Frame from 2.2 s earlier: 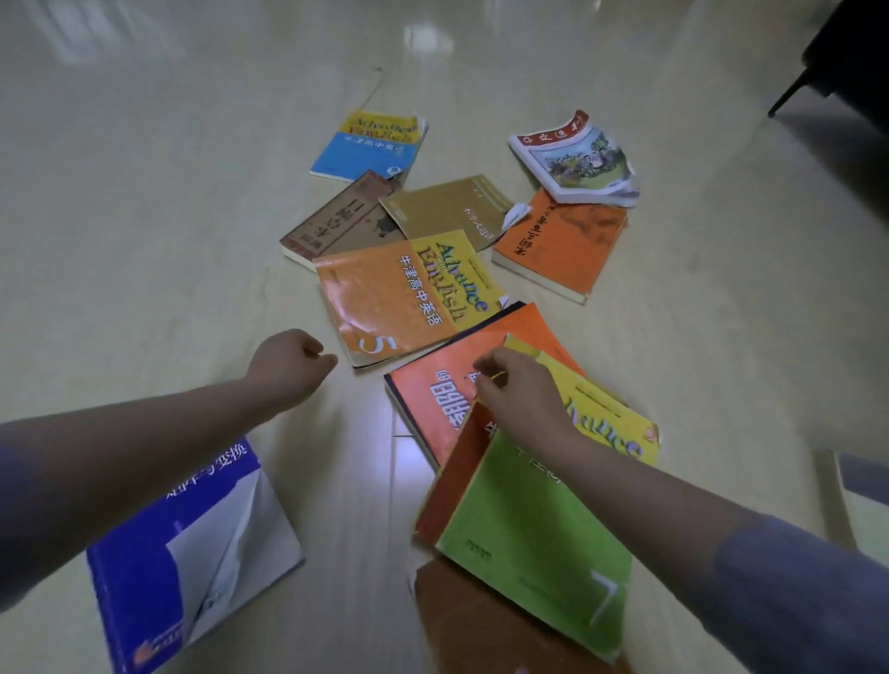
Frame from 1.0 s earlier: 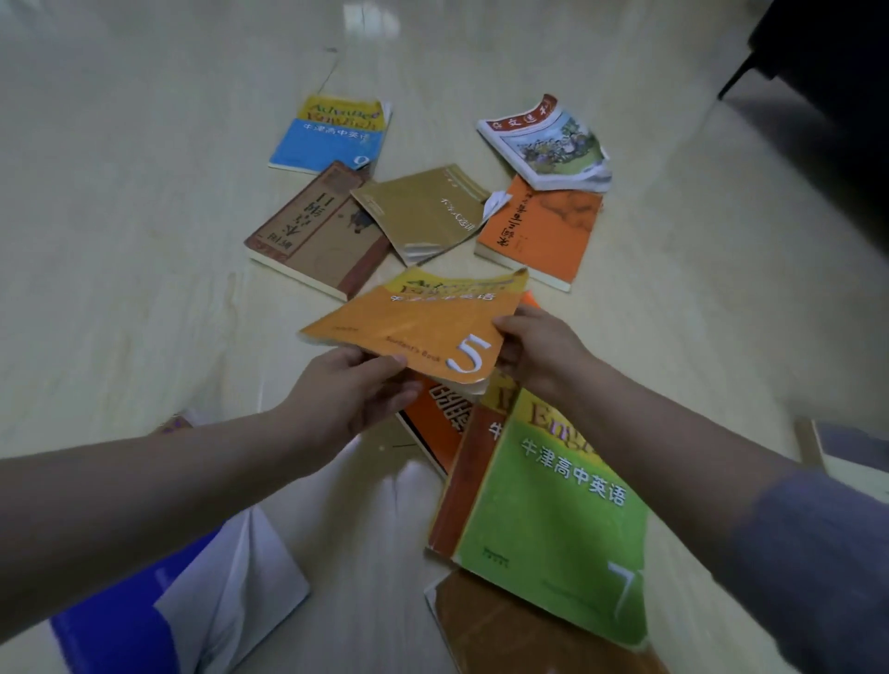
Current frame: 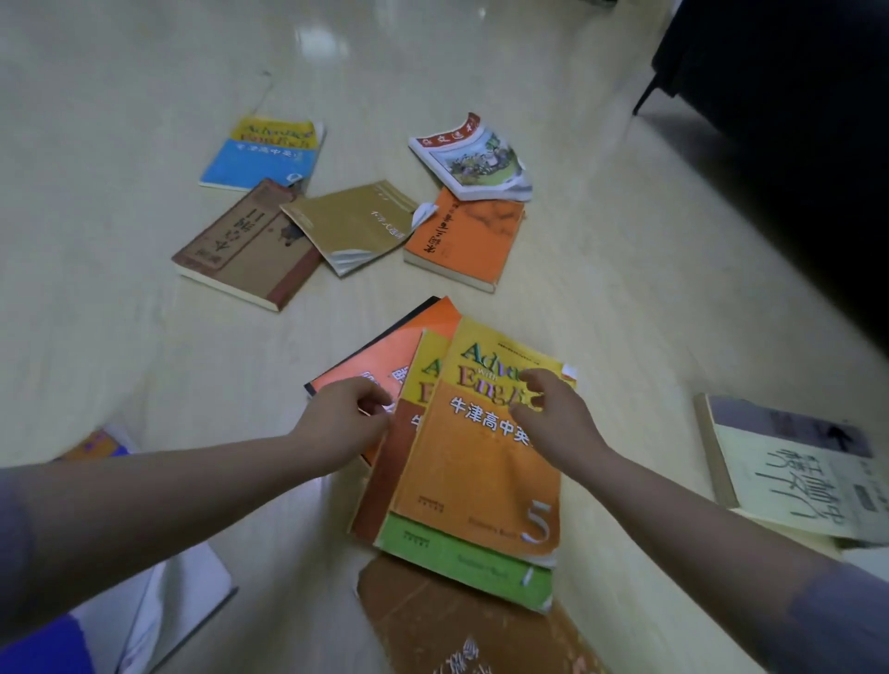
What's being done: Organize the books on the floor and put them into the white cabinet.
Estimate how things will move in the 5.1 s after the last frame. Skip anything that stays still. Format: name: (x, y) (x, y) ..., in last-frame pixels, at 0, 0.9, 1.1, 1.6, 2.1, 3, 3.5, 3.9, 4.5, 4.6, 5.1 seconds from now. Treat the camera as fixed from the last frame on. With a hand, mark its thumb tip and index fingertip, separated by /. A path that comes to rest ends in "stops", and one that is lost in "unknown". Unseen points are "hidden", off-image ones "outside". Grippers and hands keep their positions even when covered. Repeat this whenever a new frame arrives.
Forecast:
orange and yellow Advance with English 5 book: (486, 438) (493, 459) (493, 459) (493, 459) (493, 459) (493, 459) (493, 459) (493, 459) (493, 459) (493, 459) (465, 538)
blue and yellow Advance with English 9 book: (265, 153) (265, 153) (265, 153) (260, 153) (266, 155) (316, 203) (351, 266) (489, 310) (503, 425) (500, 427) (497, 432)
green and yellow Advance with English 7 book: (465, 563) (465, 563) (465, 563) (465, 563) (465, 563) (465, 563) (465, 563) (465, 563) (465, 563) (465, 563) (446, 559)
red-brown and yellow English book: (399, 438) (399, 438) (399, 438) (399, 438) (399, 438) (399, 438) (399, 438) (399, 438) (399, 438) (399, 438) (487, 371)
left hand: (385, 410)/(390, 404) (240, 235)/(233, 230) (240, 233)/(231, 227) (238, 233)/(228, 227) (237, 235)/(227, 226) (241, 219)/(259, 237) (311, 281)/(298, 278) (444, 326)/(428, 303) (442, 442)/(433, 430) (435, 445)/(425, 441) (449, 410)/(441, 427)
right hand: (511, 400)/(516, 369) (323, 221)/(317, 210) (321, 200)/(318, 195) (282, 164)/(304, 173) (288, 170)/(297, 176) (366, 207)/(360, 213) (400, 273)/(395, 274) (534, 375)/(533, 376) (541, 524)/(564, 538) (544, 521)/(579, 543) (537, 471)/(548, 478)

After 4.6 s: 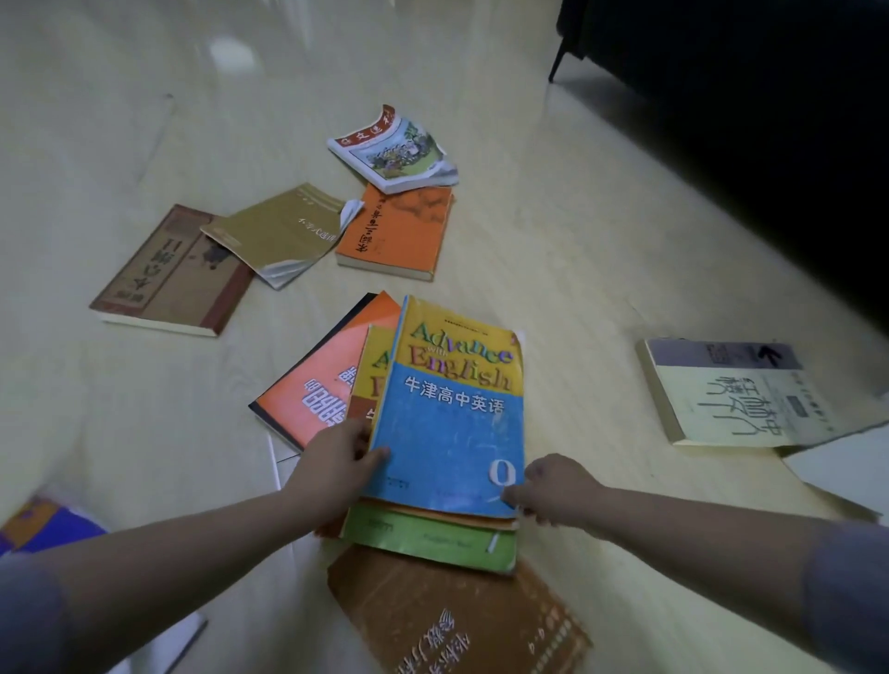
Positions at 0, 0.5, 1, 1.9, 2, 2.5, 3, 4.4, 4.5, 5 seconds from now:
orange and yellow Advance with English 5 book: (444, 517) (443, 518) (418, 522) hidden hidden hidden hidden hidden hidden hidden
blue and yellow Advance with English 9 book: (451, 410) (453, 412) (426, 408) (584, 331) (621, 325) (625, 360) (625, 355) (689, 435) (738, 463) outside
green and yellow Advance with English 7 book: (431, 539) (428, 546) (398, 548) (506, 452) (542, 431) hidden hidden hidden hidden hidden
left hand: (387, 440)/(379, 438) (396, 404)/(392, 421) (384, 389)/(366, 397) (531, 336)/(511, 320) (549, 330)/(533, 309) (564, 341)/(548, 315) (560, 348)/(543, 329) (610, 407)/(582, 412) (652, 425)/(616, 430) outside
right hand: (504, 491)/(536, 504) (492, 444)/(504, 449) (467, 435)/(469, 431) (624, 328)/(604, 323) (658, 322)/(640, 317) (641, 358)/(649, 341) (636, 368)/(646, 349) (723, 459)/(718, 457) (773, 492)/(764, 490) outside

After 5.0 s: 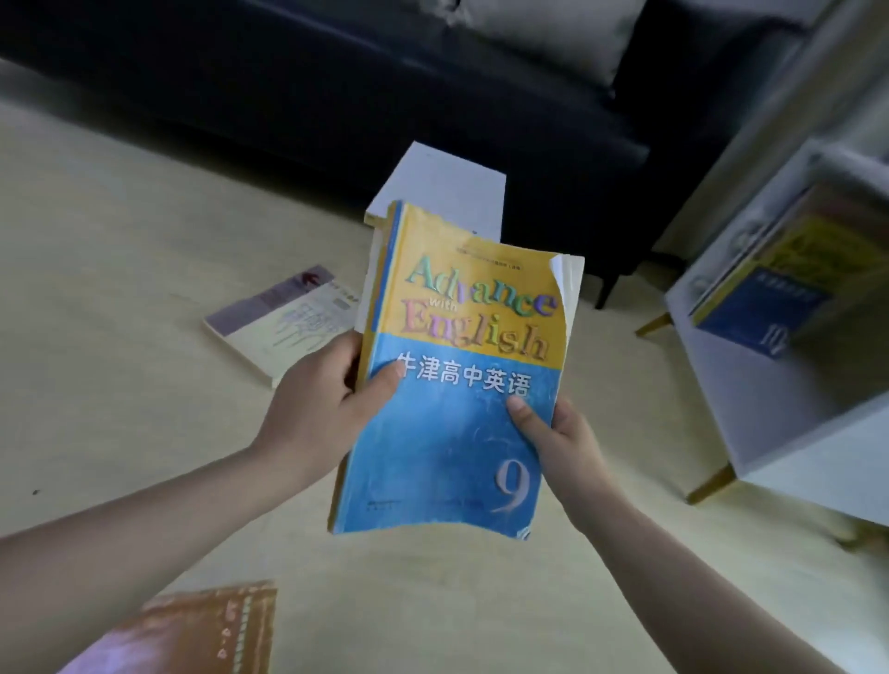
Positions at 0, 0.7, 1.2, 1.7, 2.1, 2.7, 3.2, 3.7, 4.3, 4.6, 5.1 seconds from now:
blue and yellow Advance with English 9 book: (458, 372) (758, 299) (736, 291) (755, 295) (781, 311) (810, 292) (814, 300) (812, 291) (800, 288) (802, 288) (804, 281)
left hand: (402, 363)/(377, 376) (696, 288)/(642, 296) (690, 275)/(671, 281) (720, 277)/(701, 283) (750, 287)/(722, 292) (752, 290)/(743, 286) (754, 297)/(746, 292) (758, 289)/(746, 287) (731, 295)/(726, 291) (719, 303)/(710, 298) (698, 278)/(688, 273)
right hand: (512, 396)/(502, 390) (735, 336)/(728, 336) (746, 327)/(745, 327) (778, 313)/(784, 333) (794, 336)/(805, 345) (813, 315)/(832, 328) (778, 329)/(791, 365) (776, 321)/(781, 344) (764, 325)/(778, 343) (759, 326)/(776, 344) (735, 314)/(744, 324)

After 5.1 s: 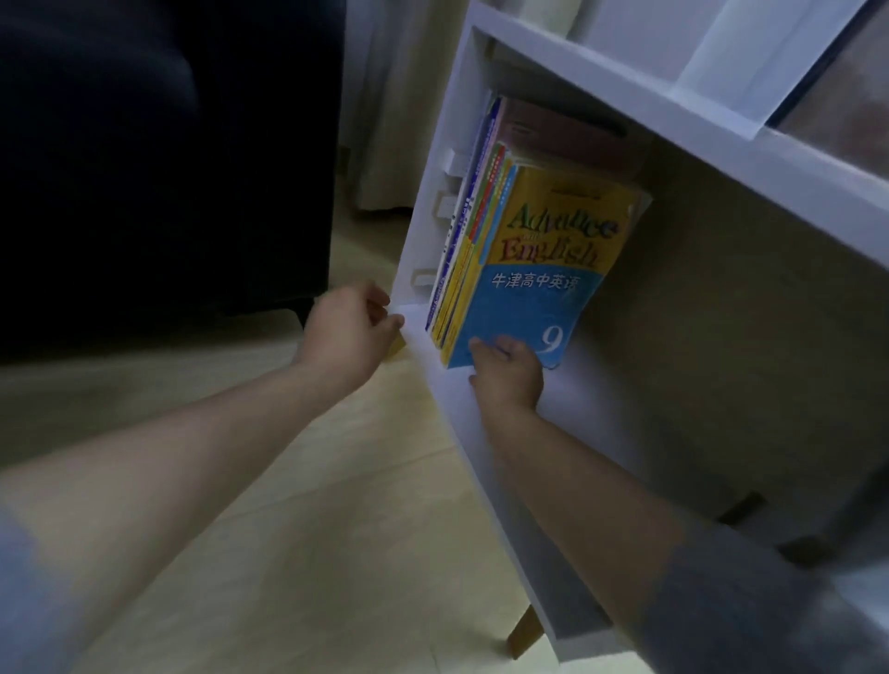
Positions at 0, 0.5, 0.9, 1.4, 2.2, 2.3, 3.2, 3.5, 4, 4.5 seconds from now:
blue and yellow Advance with English 9 book: (542, 264) (548, 284) (548, 284) hidden hidden hidden hidden hidden hidden hidden
left hand: (399, 309)/(383, 298) (236, 538)/(223, 521) outside unknown
right hand: (475, 338)/(492, 339) (338, 487)/(339, 440) outside unknown

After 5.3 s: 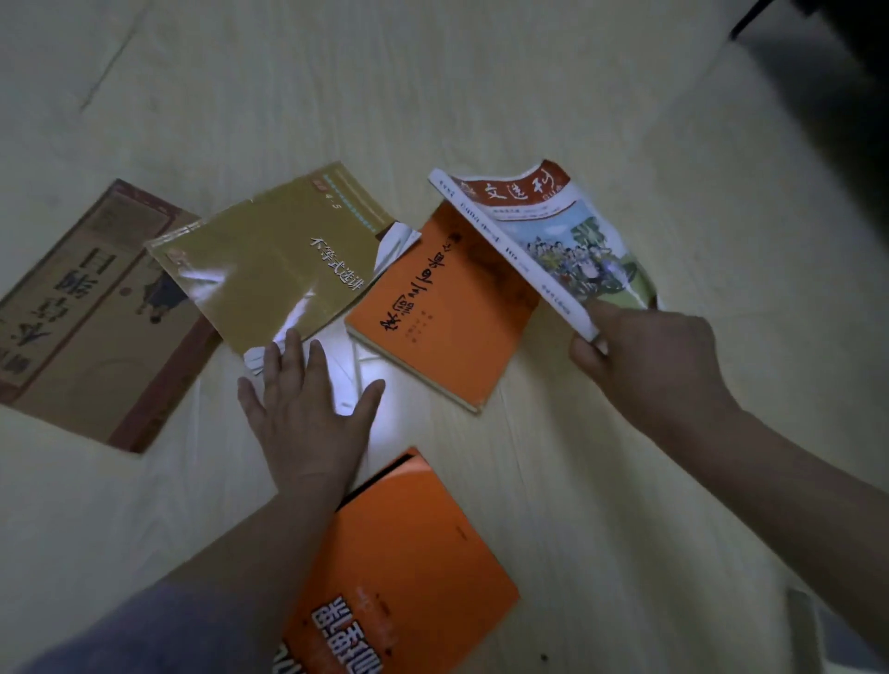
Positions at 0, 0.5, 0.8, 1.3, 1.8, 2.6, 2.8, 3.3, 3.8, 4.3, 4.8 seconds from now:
white illustrated magazine with red header: (549, 247) (602, 414) (608, 530) (608, 508) (607, 498) (609, 511) (585, 412) stops
olive-gold textbook: (282, 264) (258, 285) (220, 358) (217, 395) (212, 397) (380, 591) outside (471, 631) (654, 640) (605, 642) (610, 639)
left hand: (376, 378)/(312, 343) (329, 404)/(310, 394) (302, 474)/(286, 481) (273, 521)/(226, 499) (261, 511)/(228, 507) outside outside (408, 662)/outside outside outside outside
right hand: (584, 351)/(602, 344) (596, 586)/(624, 605) outside outside/(584, 629) (538, 673)/(572, 627) outside outside outside outside outside/(738, 673) outside

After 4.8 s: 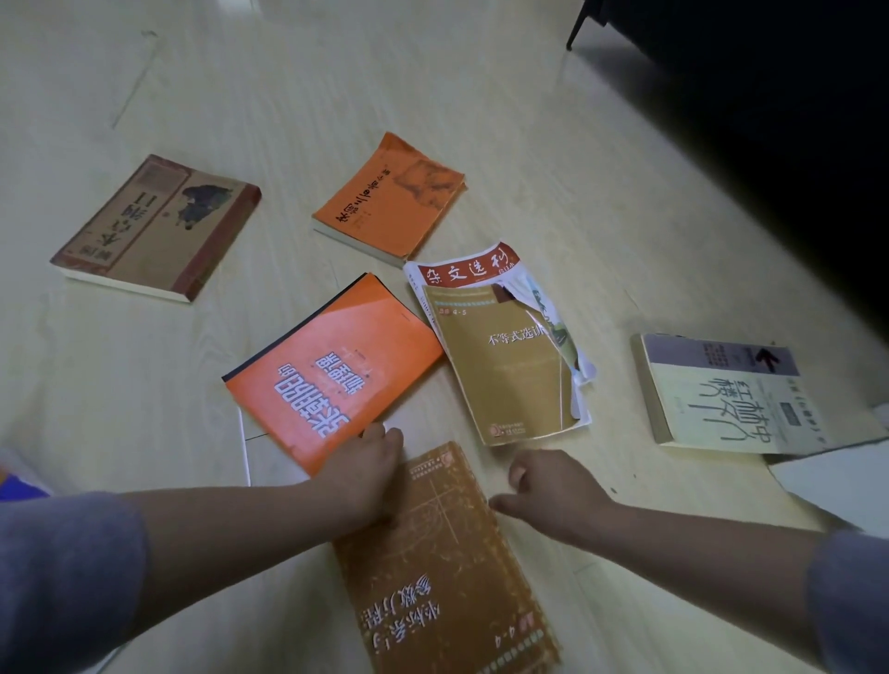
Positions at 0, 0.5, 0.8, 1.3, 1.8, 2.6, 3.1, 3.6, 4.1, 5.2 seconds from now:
brown math textbook with green corner: (442, 570) (440, 574) (420, 555) (332, 519) (304, 511) (392, 447) (600, 447) (623, 441) (595, 441) (479, 347)
dark blue math textbook: (17, 484) (17, 484) (17, 484) (17, 484) outside (129, 422) (389, 351) (491, 324) (492, 312) (492, 312)
left hand: (395, 511)/(396, 452) (396, 504)/(378, 483) (358, 495)/(334, 485) (78, 525)/(71, 538) outside (96, 392)/(86, 385) (353, 310)/(341, 308) (441, 362)/(438, 317) (505, 392)/(505, 392) (427, 399)/(436, 408)
right hand: (492, 493)/(514, 486) (469, 527)/(484, 498) (441, 497)/(436, 502) (306, 450)/(298, 456) (250, 448)/(239, 446) (354, 389)/(349, 399) (535, 369)/(568, 377) (579, 357)/(623, 379) (539, 363)/(570, 371) (537, 351)/(524, 338)

